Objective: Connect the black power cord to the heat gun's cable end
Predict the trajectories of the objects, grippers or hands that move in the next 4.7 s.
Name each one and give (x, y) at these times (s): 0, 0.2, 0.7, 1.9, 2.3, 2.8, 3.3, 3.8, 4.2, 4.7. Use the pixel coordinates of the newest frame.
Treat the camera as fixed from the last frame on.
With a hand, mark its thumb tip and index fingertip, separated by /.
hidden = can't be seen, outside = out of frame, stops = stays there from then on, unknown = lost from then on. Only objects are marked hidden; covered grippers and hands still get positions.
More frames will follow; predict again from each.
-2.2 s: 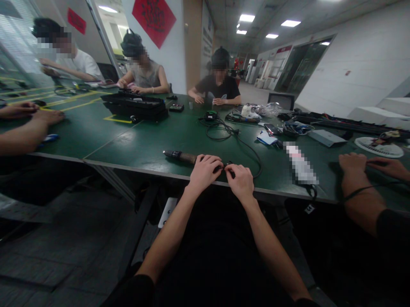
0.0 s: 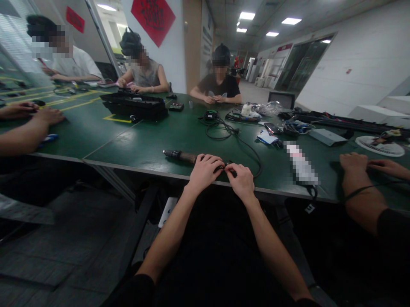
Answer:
brown and black heat gun: (191, 158) (191, 158) (191, 158) (190, 158) (169, 154) (138, 153) (136, 153) (138, 153) (164, 153) (199, 159)
black power cord: (247, 145) (247, 145) (247, 145) (247, 146) (243, 147) (229, 149) (228, 148) (228, 147) (240, 146) (249, 147)
left hand: (223, 168)/(225, 166) (222, 168)/(224, 166) (222, 167)/(224, 166) (221, 167)/(223, 167) (199, 159)/(201, 159) (171, 152)/(172, 150) (173, 152)/(172, 151) (175, 153)/(174, 152) (198, 157)/(197, 157) (229, 172)/(231, 169)
right hand: (228, 169)/(226, 170) (228, 169)/(226, 170) (228, 169)/(225, 170) (225, 168)/(223, 169) (236, 166)/(231, 165) (234, 168)/(230, 167) stops

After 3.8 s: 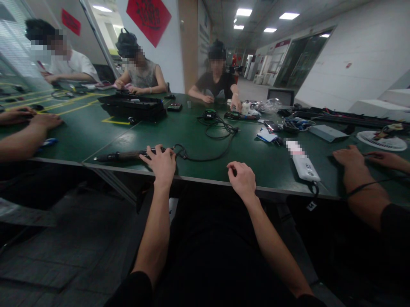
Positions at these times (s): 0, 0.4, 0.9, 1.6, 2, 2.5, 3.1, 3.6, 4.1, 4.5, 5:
brown and black heat gun: (136, 155) (163, 155) (198, 159) (196, 157) (196, 157) (196, 158) (192, 163) stops
black power cord: (227, 147) (239, 145) (248, 145) stops
left hand: (174, 154)/(173, 153) (197, 158)/(197, 157) (228, 171)/(231, 168) (220, 167)/(225, 164) (222, 168)/(226, 159) (224, 168)/(225, 160) (223, 169)/(223, 163) (223, 168)/(227, 164) stops

